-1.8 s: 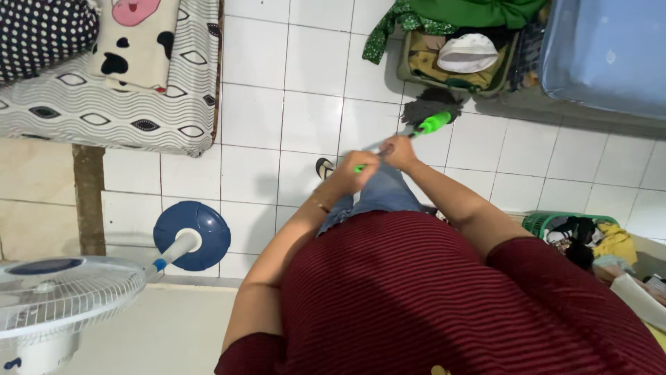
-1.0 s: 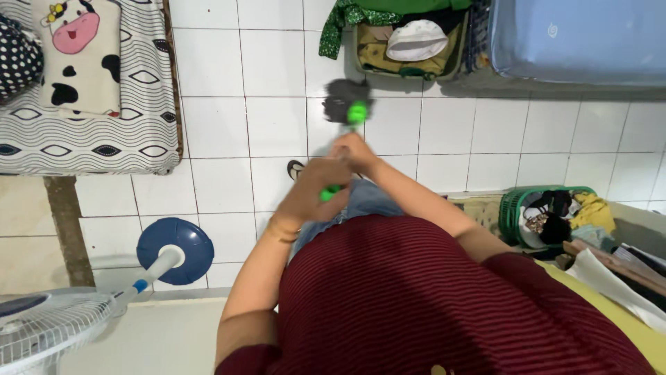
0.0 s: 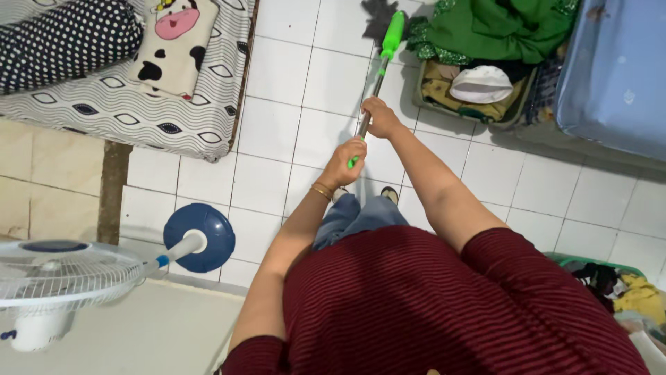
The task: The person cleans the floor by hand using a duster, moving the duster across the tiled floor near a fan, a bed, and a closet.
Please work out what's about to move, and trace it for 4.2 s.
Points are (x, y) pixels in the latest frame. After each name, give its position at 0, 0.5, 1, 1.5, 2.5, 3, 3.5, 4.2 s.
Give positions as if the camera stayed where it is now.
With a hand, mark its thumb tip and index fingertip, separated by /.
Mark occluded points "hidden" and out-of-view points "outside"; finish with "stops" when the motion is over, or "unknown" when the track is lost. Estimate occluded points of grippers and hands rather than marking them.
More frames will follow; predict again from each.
green-handled mop with dark gray head: (387, 56) (382, 134) (411, 59) (299, 132) (379, 177) (236, 168) (353, 211) (263, 181)
left hand: (364, 157)/(362, 159) (349, 195)/(339, 188) (383, 144)/(375, 145) (343, 200)/(339, 202) (301, 237)/(302, 241) (235, 271)/(231, 268) (273, 255)/(267, 265) (238, 296)/(235, 291)
right hand: (362, 122)/(363, 114) (343, 152)/(354, 160) (376, 108)/(385, 106) (289, 166)/(305, 168) (334, 206)/(334, 204) (244, 201)/(252, 204) (320, 219)/(318, 219) (269, 218)/(274, 218)

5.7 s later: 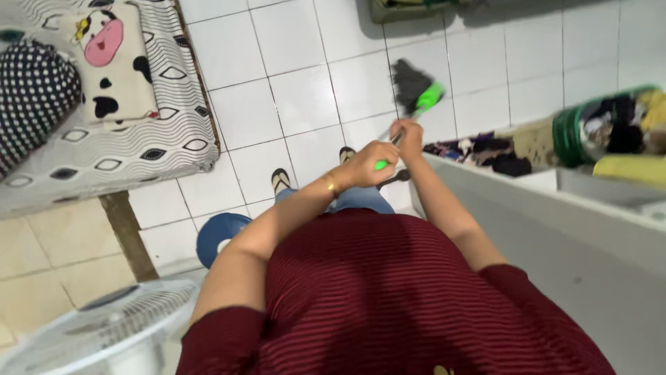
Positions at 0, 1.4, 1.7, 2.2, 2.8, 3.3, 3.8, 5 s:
green-handled mop with dark gray head: (426, 101) (415, 134) (353, 156) (466, 131) (328, 158) (336, 193) (291, 218) (339, 275)
left hand: (391, 169)/(382, 169) (343, 177)/(338, 180) (304, 149)/(296, 162) (406, 176)/(402, 175) (304, 216)/(301, 216) (290, 251)/(284, 248) (248, 240)/(238, 245) (374, 304)/(367, 292)
right hand: (387, 129)/(393, 132) (360, 148)/(369, 152) (317, 148)/(317, 145) (413, 147)/(419, 147) (293, 168)/(298, 170) (320, 179)/(324, 188) (270, 201)/(273, 197) (361, 238)/(365, 240)

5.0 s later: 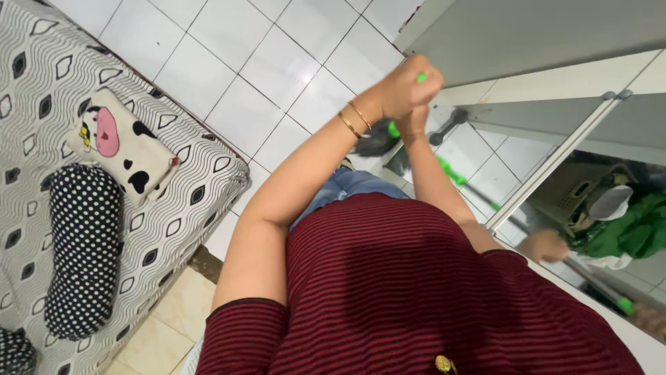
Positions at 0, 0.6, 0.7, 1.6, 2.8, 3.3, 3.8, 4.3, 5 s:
green-handled mop with dark gray head: (393, 129) (421, 106) (384, 144) (378, 147) outside outside outside outside outside
left hand: (435, 94)/(422, 93) (446, 102)/(431, 112) (452, 90)/(436, 100) (431, 65)/(418, 86) outside outside outside outside outside
right hand: (394, 99)/(399, 98) (386, 117)/(388, 101) (381, 111)/(388, 94) (364, 107)/(364, 93) outside outside outside outside outside

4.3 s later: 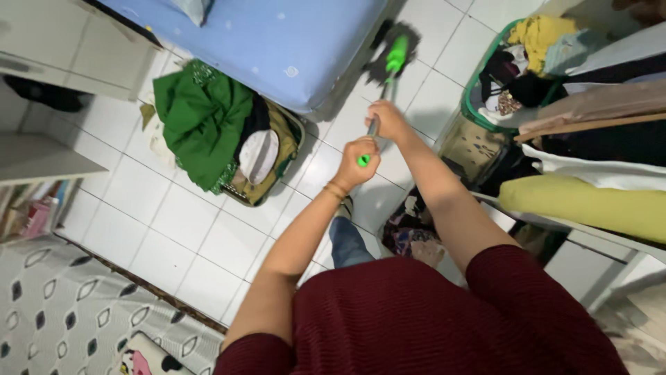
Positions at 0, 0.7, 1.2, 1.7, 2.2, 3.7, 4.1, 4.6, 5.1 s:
green-handled mop with dark gray head: (394, 64) (385, 158) (473, 75) (444, 124) outside outside outside outside outside
left hand: (378, 154)/(373, 159) (396, 150)/(384, 162) (437, 160)/(424, 164) (470, 54)/(451, 65) (484, 26)/(473, 23) outside outside outside outside
right hand: (363, 123)/(372, 121) (363, 161)/(371, 158) (419, 119)/(430, 123) (410, 102)/(415, 112) (459, 17)/(463, 22) outside outside outside outside

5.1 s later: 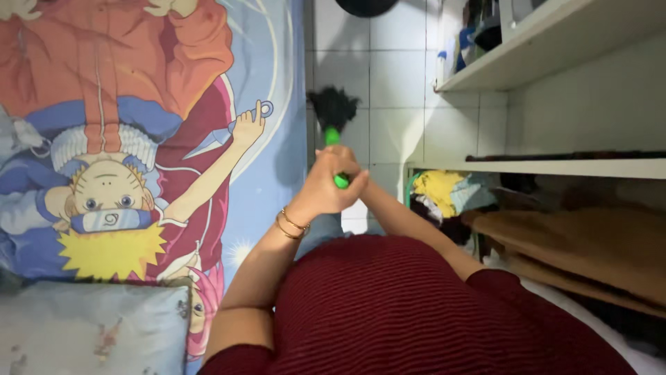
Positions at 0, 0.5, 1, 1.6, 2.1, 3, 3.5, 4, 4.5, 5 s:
green-handled mop with dark gray head: (333, 138) (358, 99) (362, 82) (448, 94) (503, 75) (527, 54) (546, 78) (546, 53) (545, 71) (501, 75)
left hand: (362, 175)/(349, 185) (376, 132)/(367, 138) (368, 140)/(356, 143) (438, 126)/(436, 123) (460, 83)/(456, 88) (483, 75)/(480, 82) (503, 67)/(497, 73) (514, 79)/(510, 81) (509, 69)/(502, 74) (503, 36)/(488, 44)
right hand: (321, 156)/(325, 153) (341, 110)/(344, 115) (340, 112)/(349, 120) (422, 114)/(421, 128) (434, 94)/(439, 105) (449, 84)/(458, 94) (478, 90)/(476, 99) (492, 78)/(490, 86) (491, 80)/(486, 89) (441, 86)/(444, 89)

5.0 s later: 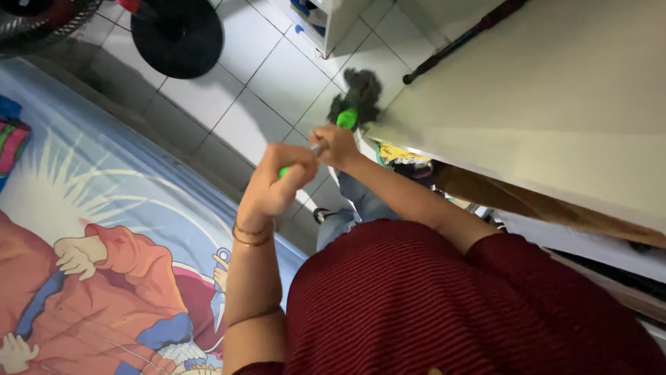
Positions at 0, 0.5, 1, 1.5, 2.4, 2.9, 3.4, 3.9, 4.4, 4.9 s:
green-handled mop with dark gray head: (347, 121) (377, 111) (256, 83) (252, 63) outside (260, 67) (187, 10) (286, 167) (202, 159) (50, 102)
left hand: (307, 166)/(304, 174) (302, 173)/(304, 181) (286, 189)/(286, 187) (323, 170)/(317, 172) (250, 148)/(238, 143) (253, 161)/(249, 157) (268, 201)/(267, 198) (278, 207)/(277, 200) (283, 259)/(252, 240) (152, 129)/(135, 127)
right hand: (315, 139)/(320, 139) (323, 139)/(329, 141) (265, 132)/(275, 128) (281, 112)/(288, 109) (263, 41)/(261, 31) (350, 136)/(345, 114) (269, 71)/(263, 55) (385, 226)/(367, 204) (276, 174)/(275, 168) (144, 111)/(139, 111)

